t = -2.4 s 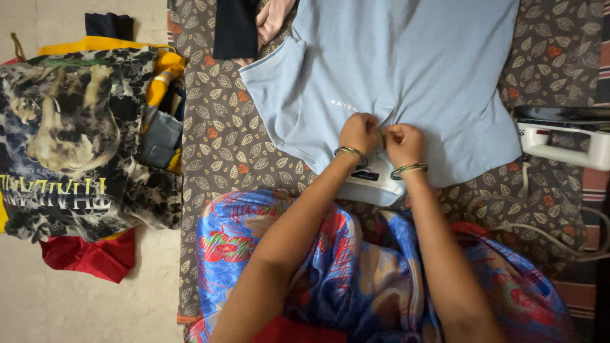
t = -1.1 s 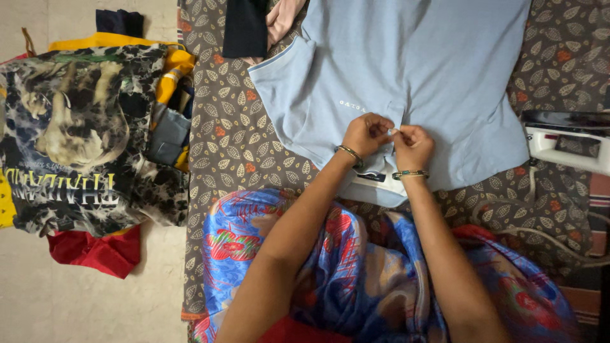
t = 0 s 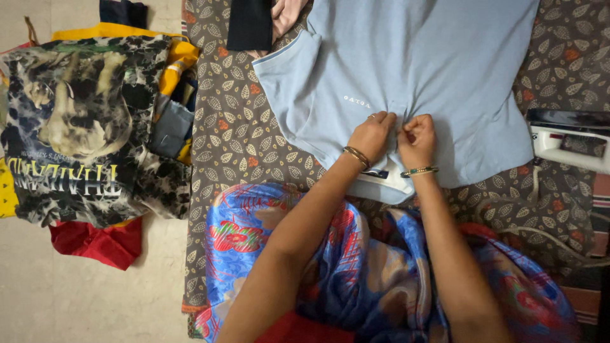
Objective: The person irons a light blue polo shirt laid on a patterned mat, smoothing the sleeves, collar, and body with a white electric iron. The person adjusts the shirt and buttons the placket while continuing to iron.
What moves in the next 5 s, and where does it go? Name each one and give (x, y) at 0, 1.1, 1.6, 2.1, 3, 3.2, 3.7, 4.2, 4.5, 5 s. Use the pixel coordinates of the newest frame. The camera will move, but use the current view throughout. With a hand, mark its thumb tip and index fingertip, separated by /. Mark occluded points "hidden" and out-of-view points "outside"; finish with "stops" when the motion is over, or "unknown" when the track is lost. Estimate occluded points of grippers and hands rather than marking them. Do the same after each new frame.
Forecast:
light blue polo shirt: (413, 71) (410, 70) (410, 76) (412, 76) (414, 69) (414, 69) (414, 69) (414, 69) (410, 58) (415, 58)
white electric iron: (572, 139) (572, 139) (572, 139) (572, 139) (579, 137) (538, 130) (363, 195) (353, 212) (335, 221) (357, 196)
left hand: (387, 129)/(391, 118) (256, 88)/(235, 70) (358, 176)/(354, 149) (351, 174)/(346, 151) (390, 284)/(390, 257) (400, 282)/(374, 278) (385, 290)/(374, 275) (352, 257)/(351, 247) (290, 119)/(281, 118) (280, 108)/(279, 110)
right hand: (400, 129)/(410, 123) (348, 196)/(346, 174) (380, 175)/(387, 157) (381, 144)/(378, 141) outside (564, 94)/(558, 99) (371, 147)/(396, 143) (361, 158)/(388, 152) (338, 186)/(361, 176) (367, 162)/(391, 164)

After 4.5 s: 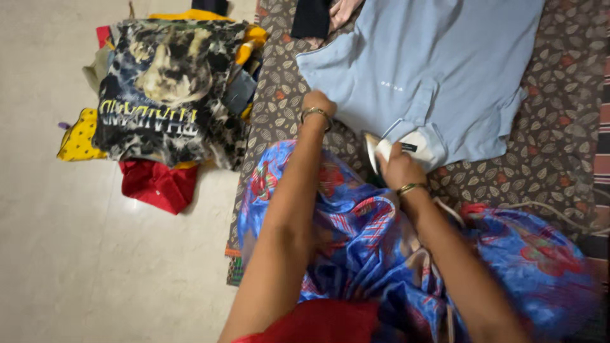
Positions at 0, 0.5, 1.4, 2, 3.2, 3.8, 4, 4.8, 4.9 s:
white electric iron: (386, 164) (407, 143) (395, 140) (410, 138) (469, 123) (462, 125) stops
left hand: (335, 104)/(326, 104) (323, 100)/(320, 103) (310, 75)/(290, 69) (356, 94)/(358, 93) (405, 131)/(412, 121) (415, 121)/(413, 116) (407, 120)/(406, 116) (406, 123)/(405, 120) (405, 124)/(404, 122)
right hand: (379, 153)/(398, 148) (406, 133)/(425, 138) (395, 132)/(415, 135) (408, 125)/(428, 127) (469, 114)/(486, 123) (461, 114)/(476, 123) stops

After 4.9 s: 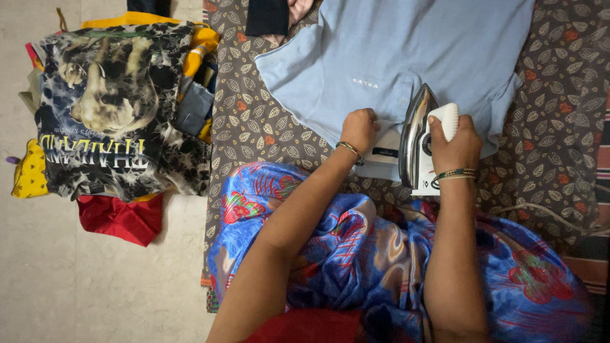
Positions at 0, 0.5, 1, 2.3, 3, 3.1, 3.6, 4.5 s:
light blue polo shirt: (413, 63) (412, 60) (412, 61) (408, 75) (412, 69) (411, 66) (410, 70) (411, 74)
white electric iron: (427, 141) (409, 144) (388, 142) (366, 175) (377, 163) (376, 156) (364, 169) (420, 169)
left hand: (376, 124)/(375, 121) (378, 121)/(377, 109) (359, 118)/(355, 104) (310, 135)/(306, 125) (326, 135)/(327, 125) (330, 138)/(331, 126) (326, 133)/(327, 124) (370, 182)/(373, 177)
right hand: (431, 117)/(450, 125) (407, 122)/(428, 127) (386, 127)/(405, 125) (365, 165)/(380, 155) (379, 145)/(401, 142) (376, 138)/(398, 136) (367, 162)/(380, 153) (423, 149)/(446, 143)

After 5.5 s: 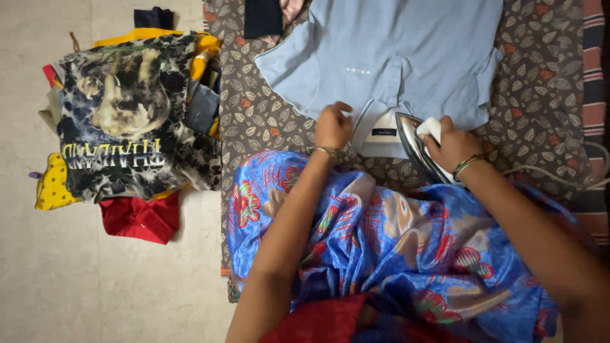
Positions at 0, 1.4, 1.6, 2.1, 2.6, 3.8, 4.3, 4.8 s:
white electric iron: (426, 147) (420, 142) (395, 150) (418, 151) (420, 150) (388, 145) (396, 139) (401, 143)
left hand: (349, 119)/(349, 114) (309, 98)/(316, 101) (303, 97)/(313, 99) (300, 99)/(311, 103) (294, 100)/(307, 101) (301, 102)/(312, 101) (302, 99)/(313, 101) (306, 99)/(317, 104)
right hand: (423, 136)/(445, 125) (415, 143)/(429, 126) (381, 157)/(389, 135) (400, 157)/(407, 137) (409, 156)/(420, 138) (387, 113)/(402, 114) (410, 102)/(419, 112) (420, 111)/(423, 119)

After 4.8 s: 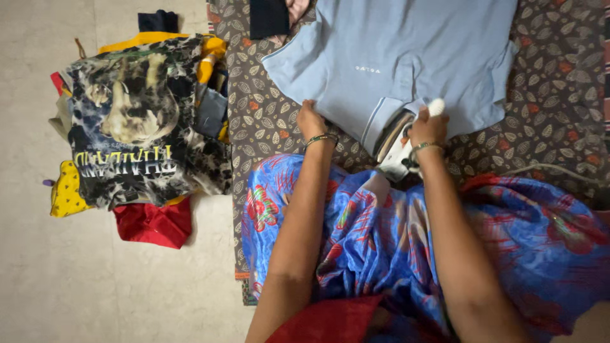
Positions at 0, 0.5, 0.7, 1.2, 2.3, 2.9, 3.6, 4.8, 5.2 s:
white electric iron: (403, 143) (400, 149) (403, 137) (398, 145) (384, 142) (388, 155) (459, 144) (451, 148) (434, 120)
left hand: (306, 102)/(317, 106) (304, 102)/(316, 108) (304, 105)/(315, 109) (302, 105)/(314, 104) (298, 107)/(310, 107) (296, 104)/(308, 105) (294, 105)/(306, 107) (292, 102)/(305, 103) (295, 102)/(305, 101)
right hand: (422, 111)/(425, 119) (431, 119)/(422, 128) (444, 110)/(435, 115) (423, 112)/(415, 123) (367, 114)/(383, 125) (372, 126)/(390, 132) (451, 130)/(472, 129) (441, 123)/(458, 125) (424, 100)/(445, 103)

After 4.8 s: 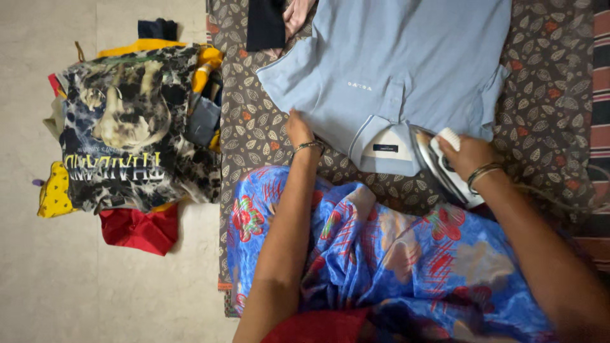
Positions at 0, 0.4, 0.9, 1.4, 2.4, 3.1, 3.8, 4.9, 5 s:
light blue polo shirt: (405, 62) (409, 65) (407, 66) (406, 66) (404, 61) (370, 35) (367, 33) (368, 42) (371, 40)
white electric iron: (445, 166) (430, 136) (438, 111) (501, 148) (582, 92) stops
left hand: (291, 107)/(304, 109) (294, 107)/(304, 107) (291, 106)/(301, 106) (295, 109)/(306, 105) (288, 100)/(307, 96) outside (362, 145)/(370, 130) (415, 168)/(421, 160) (422, 171)/(424, 163)
right hand: (437, 139)/(455, 142) (422, 115)/(442, 119) (432, 85)/(452, 97) (502, 112)/(517, 134) (489, 158)/(491, 137) (384, 175)/(378, 168) (428, 143)/(436, 137) (433, 124)/(433, 112) (444, 122)/(443, 113)

